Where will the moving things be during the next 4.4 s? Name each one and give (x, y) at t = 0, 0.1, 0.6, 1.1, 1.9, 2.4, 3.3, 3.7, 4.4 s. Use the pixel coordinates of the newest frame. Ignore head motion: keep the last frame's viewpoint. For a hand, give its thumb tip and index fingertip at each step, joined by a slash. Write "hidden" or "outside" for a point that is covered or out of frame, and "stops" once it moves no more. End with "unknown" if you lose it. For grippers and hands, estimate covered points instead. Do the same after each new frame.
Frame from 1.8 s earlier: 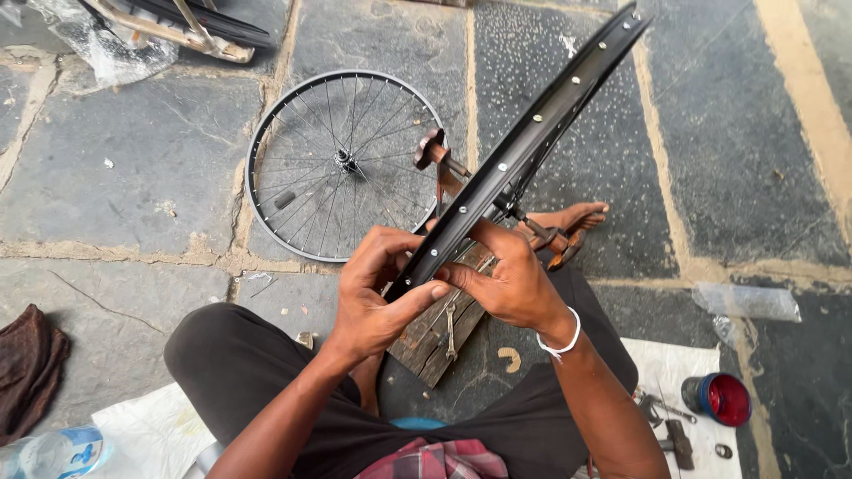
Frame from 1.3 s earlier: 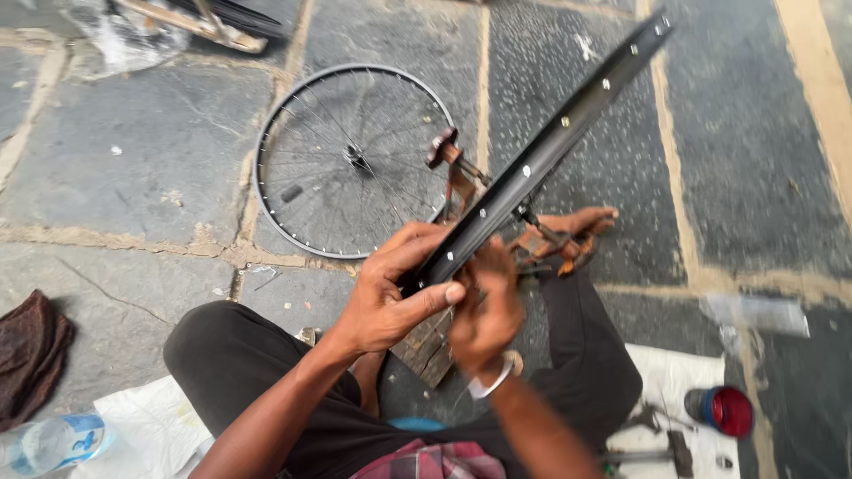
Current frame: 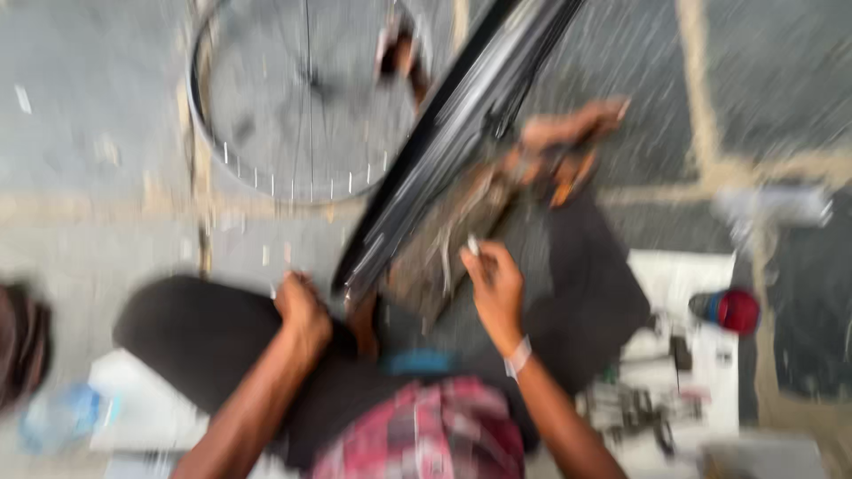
black-rimmed bicycle wheel: (459, 113) (459, 113) (427, 133) (425, 130) (442, 127) (466, 83) (507, 59) (500, 57) (520, 42)
small round metal spoke key: (473, 245) (445, 235) (424, 217) (425, 218) (426, 221) (385, 249) hidden hidden hidden
left hand: (298, 223)/(317, 223) (263, 221)/(296, 222) (327, 252)/(318, 235) (385, 270)/(379, 262) (376, 270)/(339, 235) (377, 274)/(315, 208) (402, 262)/(367, 183) (402, 259)/(367, 184) (416, 250)/(381, 207)
right hand: (463, 246)/(469, 241) (440, 248)/(447, 240) (420, 228)/(424, 218) (420, 227)/(424, 218) (419, 230)/(423, 220) (375, 241)/(377, 212) (369, 214)/(405, 177) (408, 206)/(410, 167) (462, 198)/(418, 150)

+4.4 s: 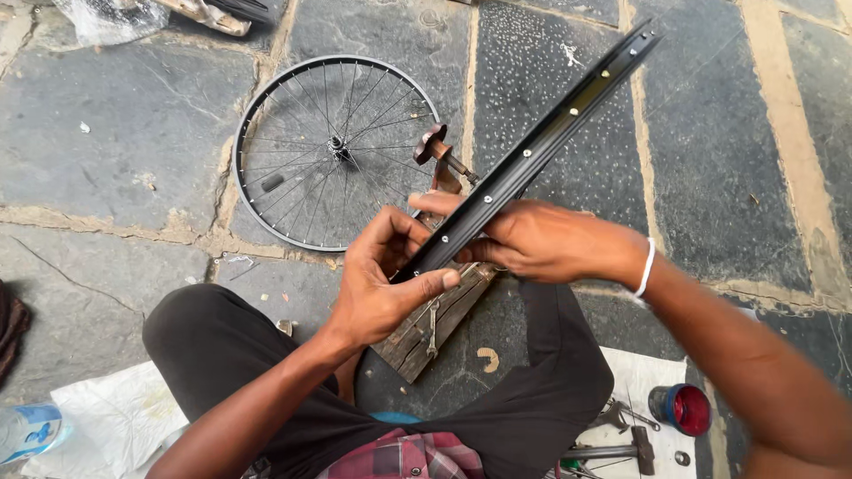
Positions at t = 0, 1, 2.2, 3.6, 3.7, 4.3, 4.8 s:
black-rimmed bicycle wheel: (526, 157) (535, 159) (519, 181) (445, 237) (445, 237) (443, 231) (486, 207)
left hand: (453, 277)/(430, 245) (463, 271)/(447, 212) (499, 234)/(484, 165) (387, 334)/(385, 326) (393, 335)/(390, 325) (392, 327)/(384, 328) (468, 266)/(443, 216)
right hand: (481, 254)/(450, 218) (447, 229)/(467, 207) (503, 236)/(511, 215) (430, 296)/(447, 321) stops

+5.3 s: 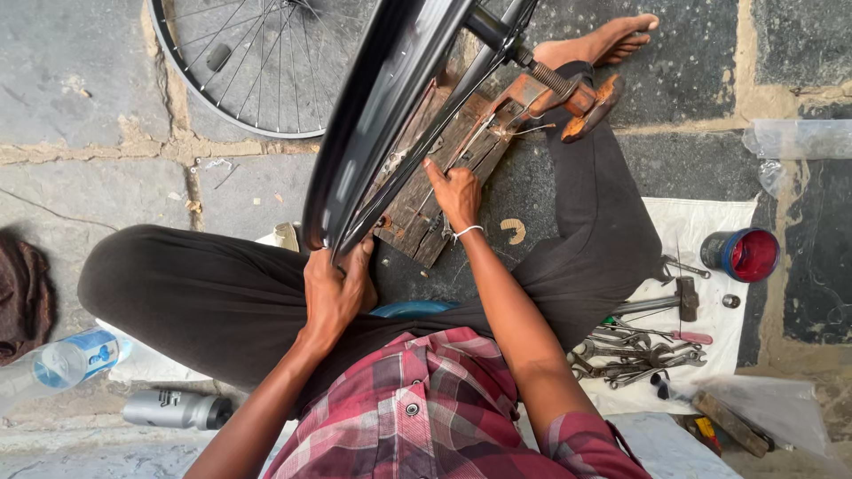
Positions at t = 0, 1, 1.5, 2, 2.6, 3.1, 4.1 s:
black-rimmed bicycle wheel: (413, 87) (431, 66) outside outside outside outside (529, 32)
small round metal spoke key: hidden (371, 226) hidden hidden hidden hidden (501, 222)
left hand: (365, 245)/(358, 231) (367, 257)/(319, 196) (393, 215)/(342, 136) (381, 236)/(344, 133) (403, 209)/(353, 137) (434, 176)/(338, 16) (423, 145)/(403, 158)
right hand: (428, 165)/(453, 192) (370, 231)/(377, 203) (355, 161)/(385, 117) (374, 167)/(376, 121) (423, 115)/(448, 68) (445, 85)/(443, 44) (499, 225)/(500, 225)

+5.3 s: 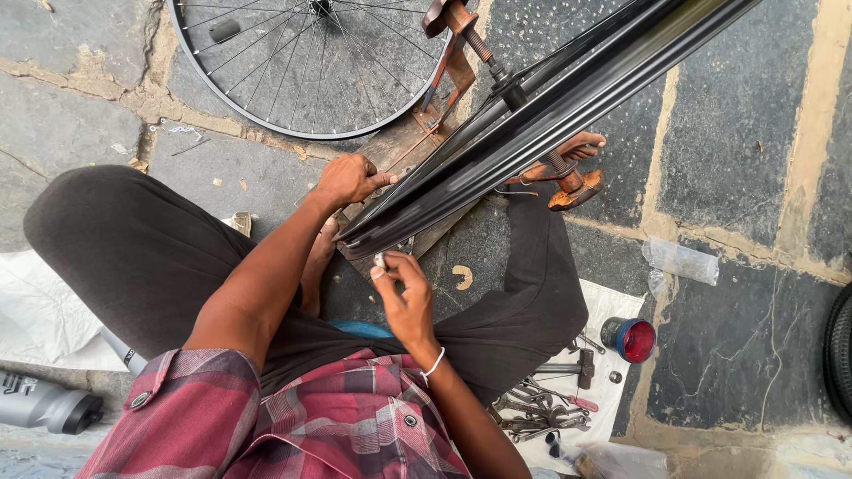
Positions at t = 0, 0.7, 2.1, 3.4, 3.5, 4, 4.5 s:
black-rimmed bicycle wheel: (539, 120) (543, 116) (508, 128) (623, 92) (625, 85) (656, 93) (664, 93)
small round metal spoke key: (381, 261) (363, 265) (369, 262) hidden hidden hidden hidden
left hand: (398, 180)/(359, 194) (399, 179)/(361, 193) (388, 175)/(371, 178) (464, 265)/(452, 178) (467, 255)/(459, 190) (518, 235)/(518, 152) (531, 253)/(544, 175)
right hand: (376, 269)/(377, 264) (348, 249)/(359, 243) (363, 251)/(372, 240) (472, 240)/(473, 171) (472, 235)/(475, 169) (500, 154)/(538, 149) (508, 221)/(542, 179)

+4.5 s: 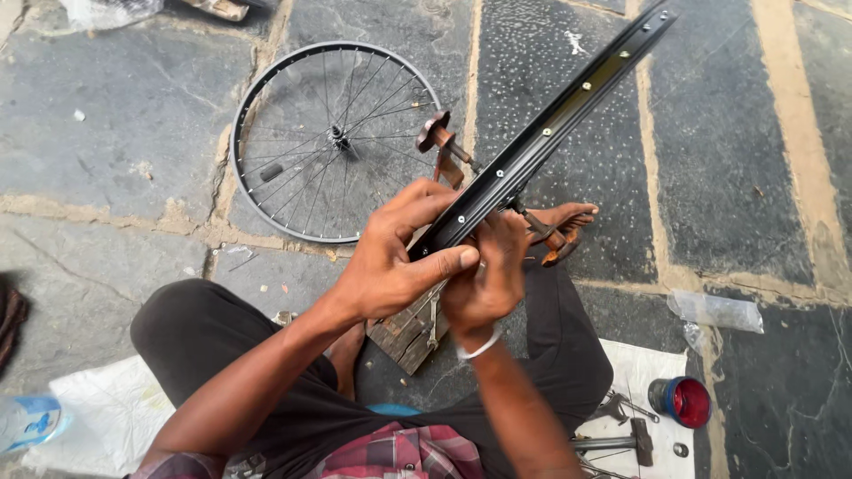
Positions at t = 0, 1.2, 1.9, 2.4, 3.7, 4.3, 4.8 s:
black-rimmed bicycle wheel: (539, 144) (461, 205) (461, 205) (461, 205) (504, 203) (496, 191) (512, 168)
small round metal spoke key: hidden (481, 309) (459, 329) (435, 333) (380, 343) (420, 297) hidden
left hand: (470, 265)/(471, 210) (295, 254)/(309, 267) (417, 263)/(393, 275) (419, 262)/(389, 277) (416, 264)/(393, 277) (399, 169)/(403, 170) (421, 301)/(407, 247)
right hand: (459, 249)/(477, 216) (484, 313)/(479, 310) (461, 333)/(456, 332) (434, 334)/(431, 336) (368, 328)/(383, 337) (415, 308)/(425, 283) (418, 284)/(417, 235)

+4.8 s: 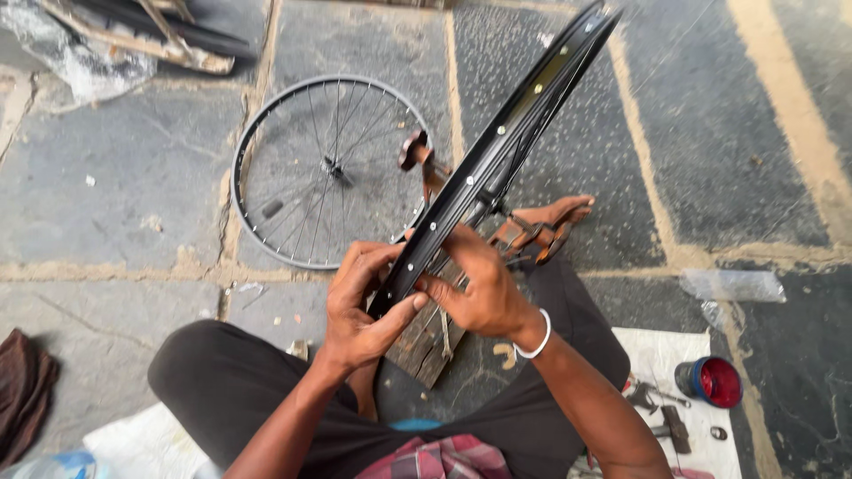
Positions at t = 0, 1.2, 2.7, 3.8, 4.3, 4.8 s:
black-rimmed bicycle wheel: (495, 160) (505, 152) (488, 201) stops
small round metal spoke key: hidden hidden (460, 352) (444, 339) (391, 345) (388, 353)
left hand: (421, 296)/(403, 247) (447, 280)/(443, 225) (419, 262)/(405, 267) (421, 278)/(400, 295) stops
right hand: (415, 280)/(409, 233) (447, 252)/(462, 217) (459, 352)/(461, 357) (440, 346)/(444, 349) (370, 346)/(385, 337) (374, 339)/(386, 338)

